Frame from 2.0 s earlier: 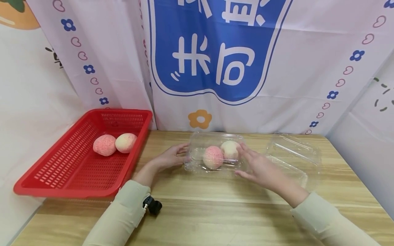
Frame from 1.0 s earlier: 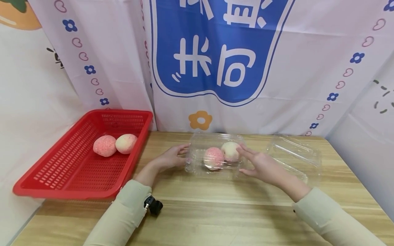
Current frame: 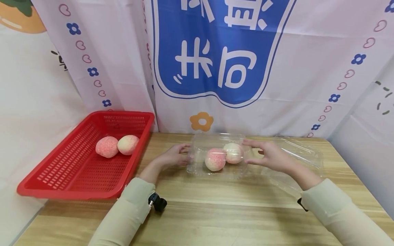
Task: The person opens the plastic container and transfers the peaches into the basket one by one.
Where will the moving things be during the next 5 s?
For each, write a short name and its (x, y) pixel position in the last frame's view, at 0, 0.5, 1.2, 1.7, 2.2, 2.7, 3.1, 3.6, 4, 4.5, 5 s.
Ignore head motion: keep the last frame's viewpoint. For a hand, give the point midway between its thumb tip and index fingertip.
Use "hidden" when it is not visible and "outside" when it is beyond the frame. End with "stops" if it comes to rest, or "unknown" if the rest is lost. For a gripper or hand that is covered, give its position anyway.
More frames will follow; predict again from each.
clear plastic clamshell container: (218, 154) (217, 153) (219, 151) (219, 148) (219, 146) stops
right hand: (238, 152) (239, 140) (242, 131) (242, 123) (242, 118) (241, 115) (240, 119) (240, 130) (242, 136) (241, 144) (242, 152)

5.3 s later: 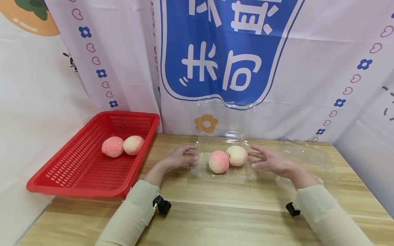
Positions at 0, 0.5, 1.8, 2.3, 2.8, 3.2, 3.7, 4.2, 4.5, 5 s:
pink peach: (219, 162) (219, 162) (219, 162) (219, 162) (219, 162) (219, 162) (220, 163) (219, 162) (219, 159) (218, 153)
left hand: (192, 153) (192, 152) (212, 147) (217, 152) (216, 155) (216, 158) (218, 163) (217, 161) (215, 157) (215, 152)

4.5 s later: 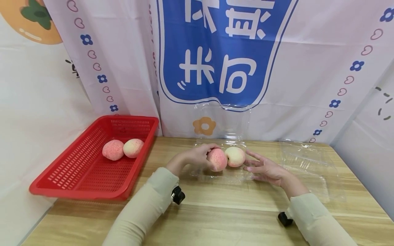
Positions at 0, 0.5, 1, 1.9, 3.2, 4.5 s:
pink peach: (217, 160) (216, 154) (212, 145) (183, 130) (138, 126) (127, 154)
left hand: (213, 158) (212, 153) (209, 145) (180, 131) (136, 124) (126, 151)

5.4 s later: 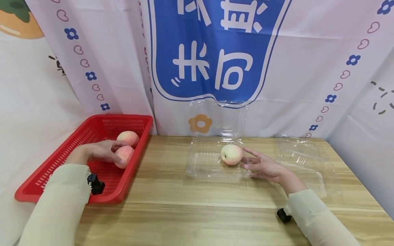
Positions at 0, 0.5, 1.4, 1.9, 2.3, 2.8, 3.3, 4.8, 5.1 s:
pink peach: (124, 157) (124, 158) (120, 164) stops
left hand: (124, 153) (124, 154) (120, 147) (121, 124) (129, 112) (152, 115) (176, 121) (220, 145) (225, 147)

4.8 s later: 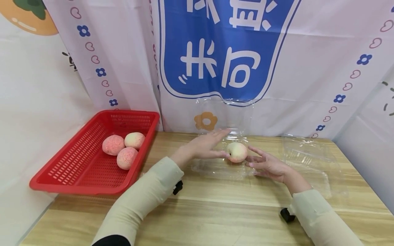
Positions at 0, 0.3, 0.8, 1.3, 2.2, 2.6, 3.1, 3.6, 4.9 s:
pale yellow peach: (237, 152) (237, 152) (237, 152) (238, 154) (239, 158) (237, 157) (231, 158) (226, 154) (190, 127)
left hand: (225, 142) (230, 144) (233, 148) (233, 154) (234, 158) (233, 158) (227, 157) (222, 154) (187, 129)

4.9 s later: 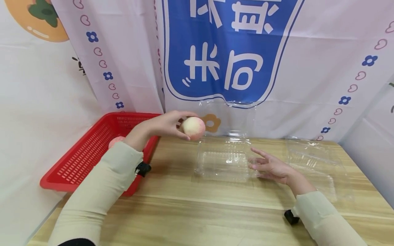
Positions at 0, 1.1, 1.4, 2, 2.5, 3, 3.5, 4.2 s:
pale yellow peach: (193, 128) (150, 123) (144, 121) (129, 125) (113, 131) (108, 140) (103, 149) (108, 163)
left hand: (190, 130) (147, 122) (141, 121) (127, 124) (112, 131) (107, 140) (101, 149) (107, 161)

